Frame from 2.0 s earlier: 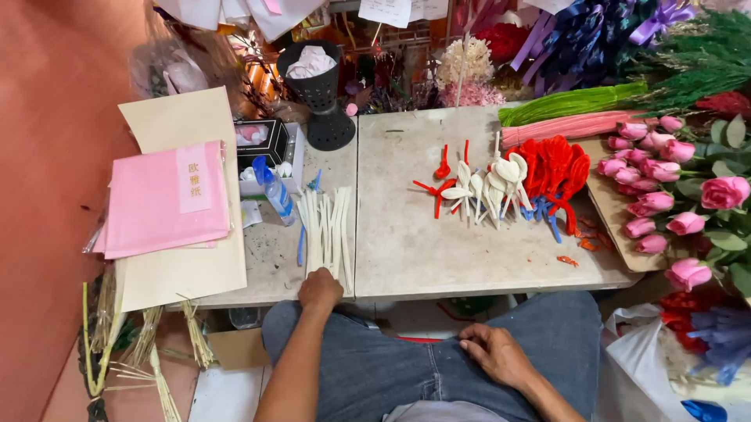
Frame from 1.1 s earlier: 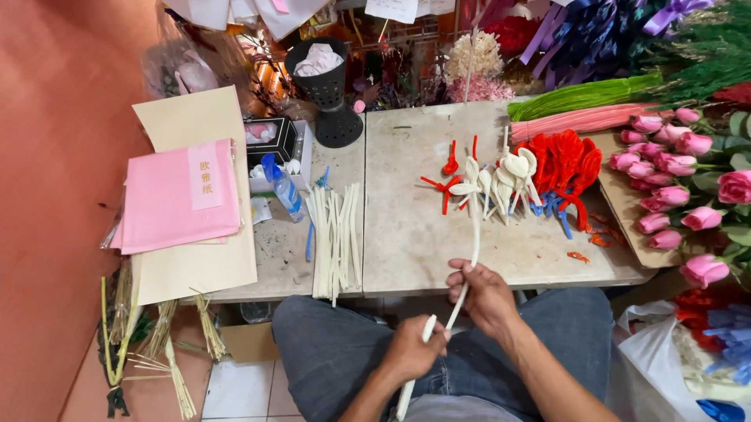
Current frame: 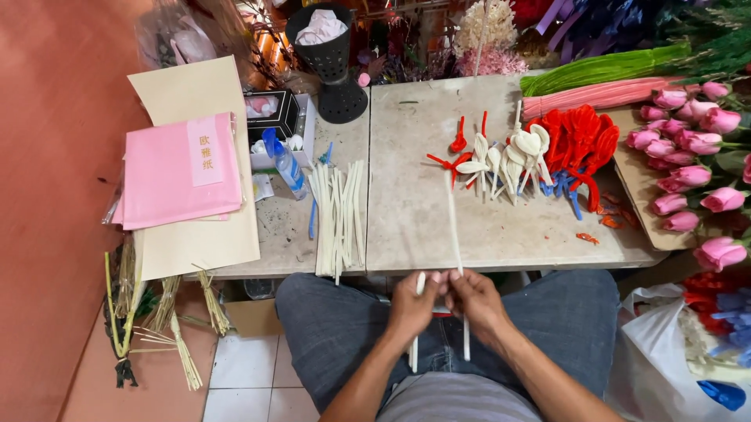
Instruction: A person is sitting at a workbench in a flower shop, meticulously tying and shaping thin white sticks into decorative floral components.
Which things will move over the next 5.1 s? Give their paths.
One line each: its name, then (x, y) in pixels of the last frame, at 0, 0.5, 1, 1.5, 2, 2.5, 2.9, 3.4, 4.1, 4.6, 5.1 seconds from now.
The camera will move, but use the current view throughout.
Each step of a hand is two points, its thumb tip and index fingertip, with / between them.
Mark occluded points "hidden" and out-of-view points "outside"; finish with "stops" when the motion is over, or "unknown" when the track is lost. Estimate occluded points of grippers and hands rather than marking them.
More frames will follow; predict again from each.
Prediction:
folded white pipe cleaner: (417, 322) (373, 291) (363, 295) (427, 314) (447, 305) (446, 308) (445, 309) (447, 313) (456, 315) stops
folded white pipe cleaner: (418, 322) (376, 292) (366, 294) (432, 306) (451, 306) (451, 304) (456, 305) (458, 309) (464, 313) stops
long white pipe cleaner: (459, 263) (386, 236) (356, 221) (356, 228) stops
left hand: (439, 274)/(446, 276) (390, 259)/(392, 258) (369, 249)/(378, 250) (422, 265)/(444, 275) (443, 281)/(444, 277) (440, 287)/(437, 267) (443, 285)/(439, 268) (445, 288)/(441, 266) (446, 283)/(445, 270) (450, 287)/(450, 281) (444, 281)/(443, 271)
right hand: (453, 270)/(444, 289) (438, 276)/(439, 270) (532, 274)/(483, 282) (455, 303)/(449, 286) (442, 295)/(441, 304) (444, 296)/(445, 301) (444, 298)/(445, 300) (447, 294)/(444, 292) (449, 302)/(448, 294) (453, 299)/(455, 293) (453, 296)/(451, 288)

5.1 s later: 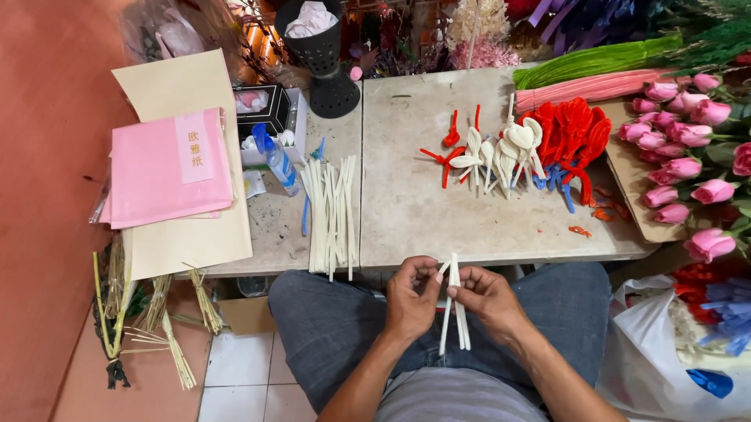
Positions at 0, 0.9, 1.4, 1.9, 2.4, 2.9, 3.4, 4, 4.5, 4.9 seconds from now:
folded white pipe cleaner: (449, 304) (454, 303) (455, 315) (447, 292) (456, 271) (453, 283) (450, 285) (455, 276) (450, 282) (452, 287)
folded white pipe cleaner: (460, 302) (463, 306) (483, 273) (482, 310) (486, 303) (482, 305) (502, 295) (491, 288) (473, 297) (472, 299)
left hand: (438, 275)/(438, 265) (449, 287)/(453, 276) (453, 296)/(459, 288) (447, 269)/(443, 256) (447, 284)/(445, 278) (448, 289)/(451, 287) (444, 290)/(440, 289) (444, 283)/(452, 282) (452, 286)/(458, 279) (453, 293)/(458, 300)
right hand: (447, 290)/(445, 282) (462, 267)/(454, 265) (495, 244)/(489, 243) (451, 284)/(450, 283) (450, 274)/(451, 279) (443, 275)/(447, 281) (456, 292)/(448, 277) (461, 266)/(459, 272) (455, 263)/(454, 272) (455, 265)/(455, 268)

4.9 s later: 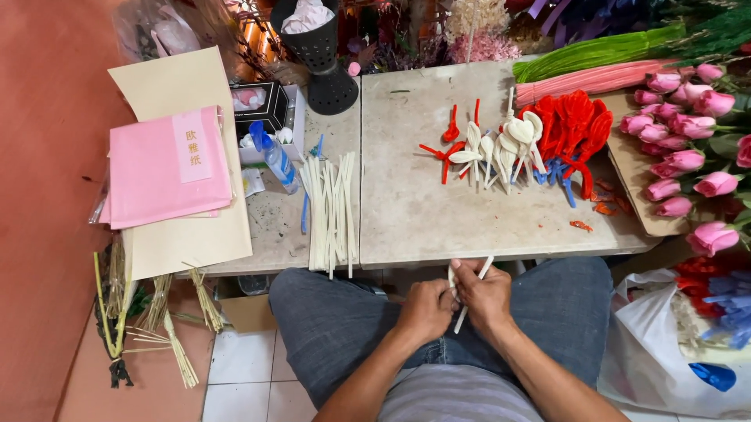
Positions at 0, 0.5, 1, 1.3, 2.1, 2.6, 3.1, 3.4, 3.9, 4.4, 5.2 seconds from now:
folded white pipe cleaner: (452, 284) (447, 281) (446, 287) (450, 292) (429, 290) (427, 288) (427, 281) (426, 283) hidden hidden (428, 290)
folded white pipe cleaner: (472, 295) (480, 292) (490, 300) (487, 298) (480, 291) (450, 270) (454, 273) (457, 269) (455, 274) (454, 279) (450, 282)
left hand: (453, 289)/(458, 297) (435, 287)/(436, 285) (436, 277)/(439, 283) (436, 280)/(438, 286) (436, 284)/(449, 282) (449, 282)/(451, 281) (451, 278)/(452, 274) (454, 281)/(457, 277) (446, 286)/(443, 292) (446, 280)/(444, 284) (452, 284)/(456, 280)
right hand: (454, 261)/(454, 265) (446, 285)/(444, 283) (443, 295)/(437, 281) (437, 288)/(452, 311) (471, 254)/(444, 250) (449, 273)/(444, 273) (453, 268)/(451, 269) (456, 267)/(454, 269) (458, 282)/(467, 291) (460, 285)/(465, 293) (451, 265)/(450, 272)

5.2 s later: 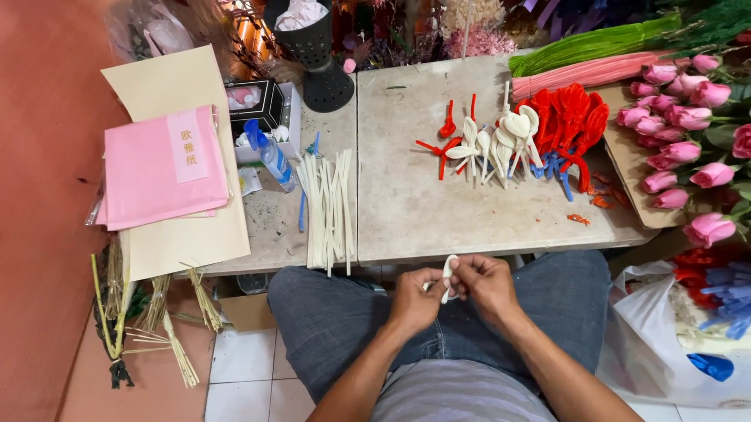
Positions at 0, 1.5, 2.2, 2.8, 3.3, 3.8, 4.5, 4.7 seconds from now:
folded white pipe cleaner: (426, 286) (414, 283) (414, 288) (414, 285) (414, 304) (413, 322) (350, 283) (337, 275)
folded white pipe cleaner: (448, 278) (444, 278) (454, 285) (441, 277) (445, 289) (430, 286) (361, 264) (347, 260)
left hand: (450, 280)/(454, 276) (435, 274)/(440, 282) (440, 275)/(446, 281) (437, 276)/(441, 280) (442, 276)/(448, 287) (425, 267)/(436, 280) (362, 246)/(354, 261) (358, 232)/(356, 240)
right hand: (449, 261)/(448, 268) (441, 283)/(433, 272) (455, 273)/(454, 276) (448, 281)/(451, 294) (444, 286)/(450, 313) (429, 292)/(430, 309) (449, 312)/(447, 315) (451, 311)/(449, 314)

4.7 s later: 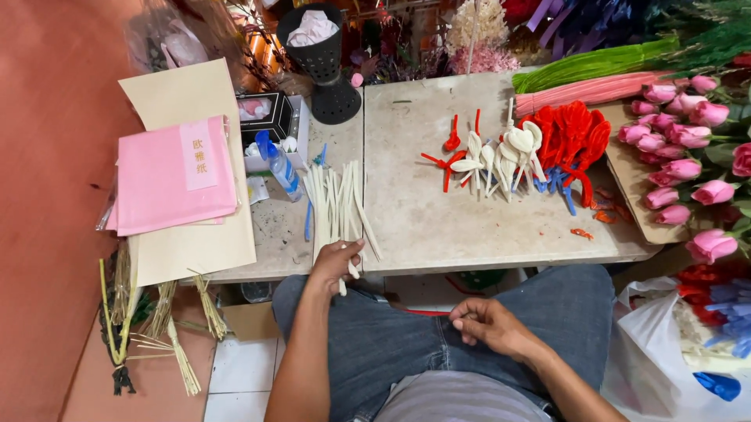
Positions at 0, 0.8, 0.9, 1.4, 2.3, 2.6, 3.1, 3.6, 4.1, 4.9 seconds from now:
folded white pipe cleaner: (341, 284) (430, 294) (431, 293) (414, 310) (420, 311) (418, 304) (414, 301) (416, 301) (415, 318) (416, 328)
folded white pipe cleaner: (352, 268) (438, 293) (441, 290) (436, 278) (449, 279) (448, 278) (444, 284) stops
long white pipe cleaner: (349, 217) (457, 285) (475, 278) (483, 265) (472, 269) (480, 263) (476, 269) (471, 273) (463, 278) (469, 277)
left hand: (364, 241)/(361, 249) (451, 272)/(455, 268) (454, 273)/(454, 260) (444, 279)/(444, 275) (452, 285)/(444, 277) (448, 287)/(442, 284) (442, 287)/(436, 290) (445, 291)/(442, 287) (453, 292)/(449, 290) (443, 282)/(444, 285)
right hand: (455, 321)/(453, 324) (444, 303)/(441, 302) (450, 296)/(453, 302) (447, 302)/(452, 287) (449, 302)/(451, 288) (459, 298)/(460, 287) (463, 299)/(463, 291) (455, 299)/(455, 295) (452, 290)/(453, 303) (453, 290)/(451, 287)

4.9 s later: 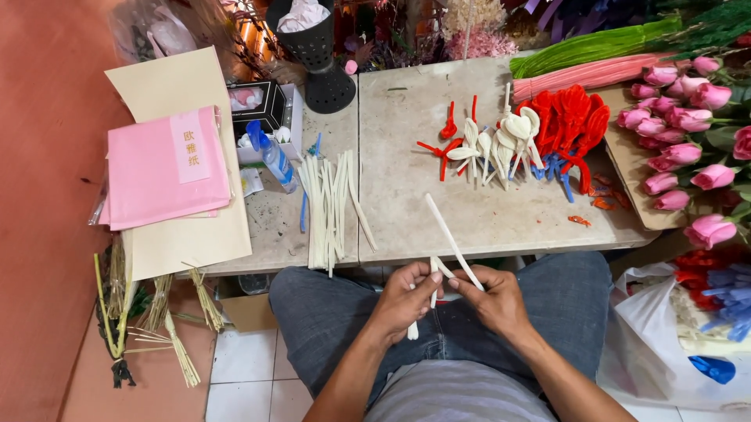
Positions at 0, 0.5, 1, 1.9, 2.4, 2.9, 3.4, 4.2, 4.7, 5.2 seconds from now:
folded white pipe cleaner: (413, 319) (391, 281) (418, 286) (413, 323) (429, 332) (434, 303) (438, 307) (446, 313) (463, 289) (443, 290)
folded white pipe cleaner: (439, 273) (409, 244) (444, 265) (446, 302) (433, 299) (438, 259) (436, 265) (439, 269) (424, 256) (446, 265)
long white pipe cleaner: (466, 267) (475, 261) (440, 259) (443, 277) (434, 295) (441, 290) (443, 288) (446, 293) (473, 260) (443, 257)
left hand: (439, 272)/(441, 276) (405, 242)/(410, 243) (445, 267)/(446, 268) (451, 290)/(439, 313) (425, 230)/(445, 228) (441, 249)/(434, 235) (438, 267)/(434, 265) (437, 272)/(440, 272) (416, 254)/(420, 253) (443, 269)/(442, 261)
right hand: (450, 281)/(448, 278) (473, 277)/(462, 269) (451, 268)/(443, 279) (450, 280)/(445, 286) (438, 305)/(436, 313) (444, 290)/(438, 295) (448, 293)/(444, 299) (454, 297)/(448, 298) (483, 271)/(476, 274) (452, 270)/(448, 270)

